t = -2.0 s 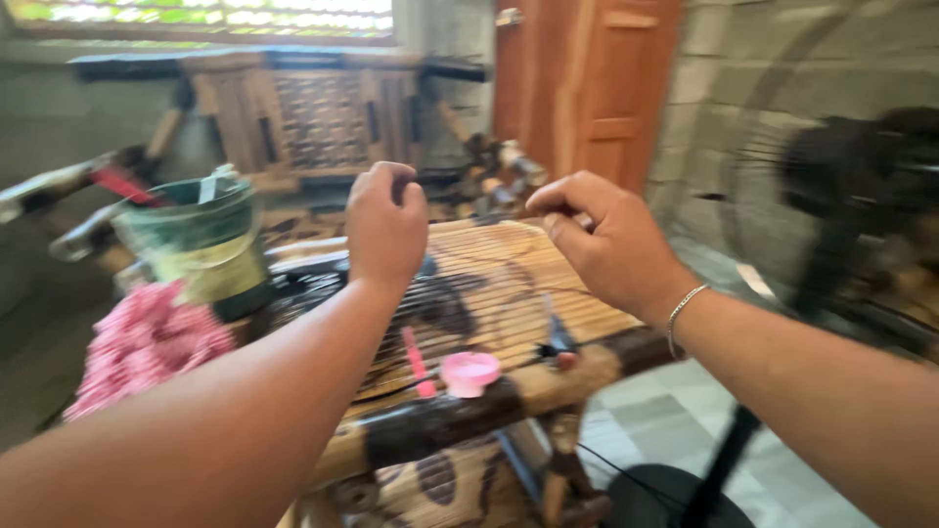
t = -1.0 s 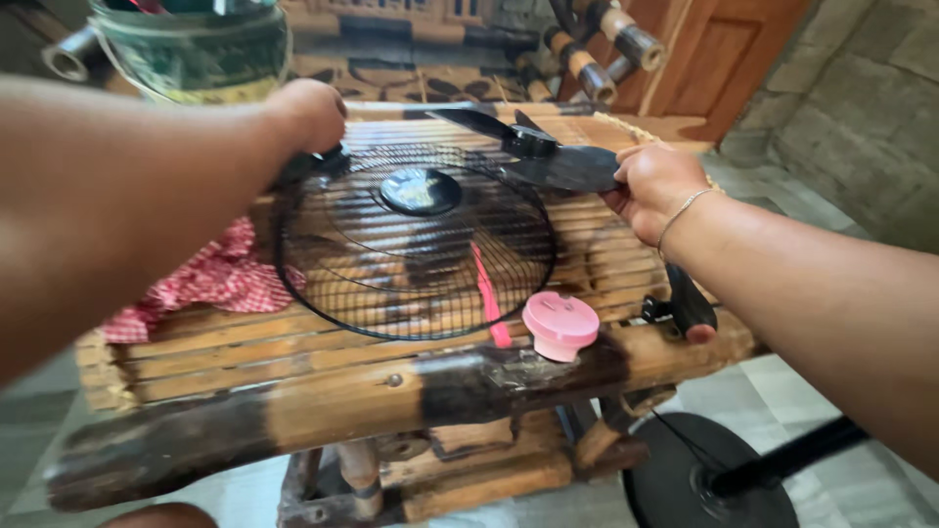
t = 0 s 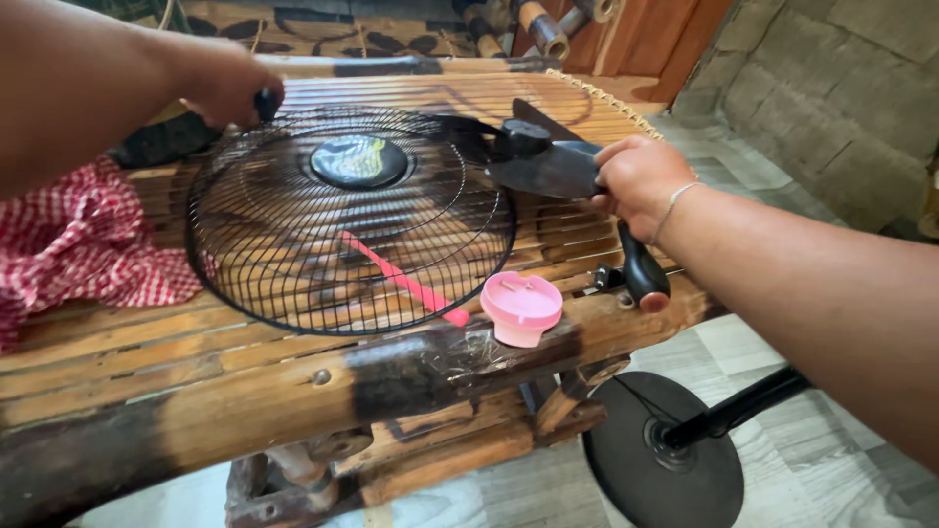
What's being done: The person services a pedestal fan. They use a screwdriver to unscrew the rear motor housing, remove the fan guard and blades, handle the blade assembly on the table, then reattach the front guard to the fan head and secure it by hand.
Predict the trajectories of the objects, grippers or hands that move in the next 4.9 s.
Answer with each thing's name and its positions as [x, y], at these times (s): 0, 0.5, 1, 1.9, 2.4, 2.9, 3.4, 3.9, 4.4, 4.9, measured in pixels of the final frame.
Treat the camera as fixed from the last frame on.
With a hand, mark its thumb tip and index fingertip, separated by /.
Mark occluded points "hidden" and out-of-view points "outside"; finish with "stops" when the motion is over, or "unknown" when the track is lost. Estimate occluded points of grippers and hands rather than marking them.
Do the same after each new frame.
black fan blade assembly: [528, 148] [599, 135] [634, 213] outside stops
black guard lock nut ring: [266, 103] [475, 34] [643, 149] outside outside outside outside outside outside outside
small black blade cap: hidden hidden [629, 130] outside outside outside outside outside outside outside
left hand: [249, 125]/[276, 115] [477, 67]/[495, 32] [646, 155]/[658, 124] outside outside outside outside outside outside outside
right hand: [603, 177]/[596, 158] [685, 173]/[684, 150] [686, 227]/[674, 209] outside outside outside outside outside outside outside

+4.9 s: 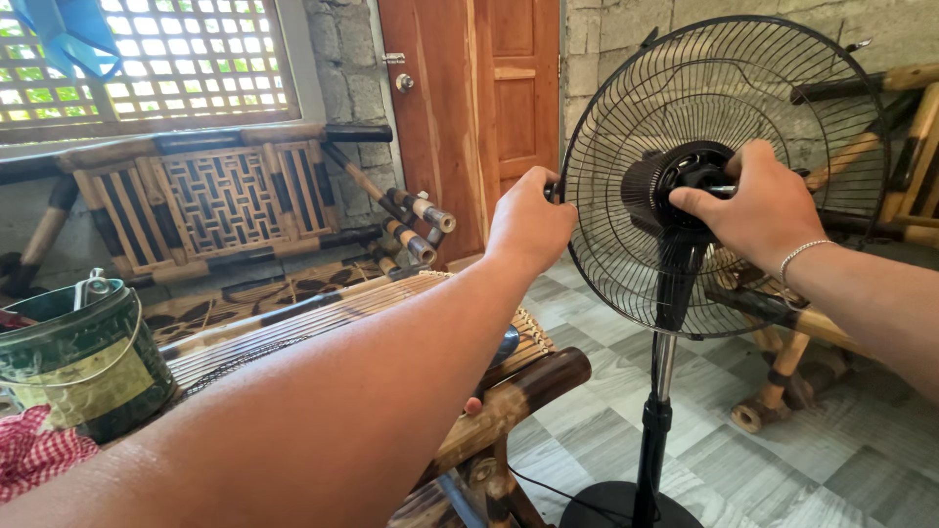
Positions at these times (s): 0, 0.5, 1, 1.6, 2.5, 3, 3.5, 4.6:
right hand: [679, 201]/[739, 178] [683, 206]/[746, 164] [724, 219]/[737, 206] [687, 203]/[734, 223] [687, 220]/[726, 158] [680, 212]/[721, 159] [694, 220]/[729, 169] [678, 188]/[717, 155]

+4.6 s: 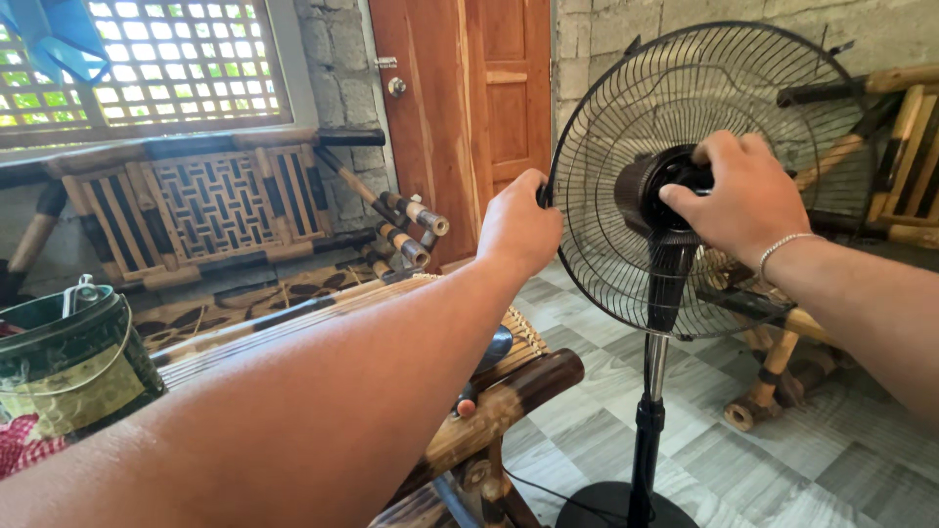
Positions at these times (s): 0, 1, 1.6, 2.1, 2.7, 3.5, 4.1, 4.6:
right hand: [667, 189]/[704, 157] [681, 214]/[717, 205] [675, 212]/[729, 192] [679, 220]/[712, 151] [679, 200]/[723, 187] [682, 212]/[722, 206] [675, 214]/[715, 164] [670, 197]/[726, 196]

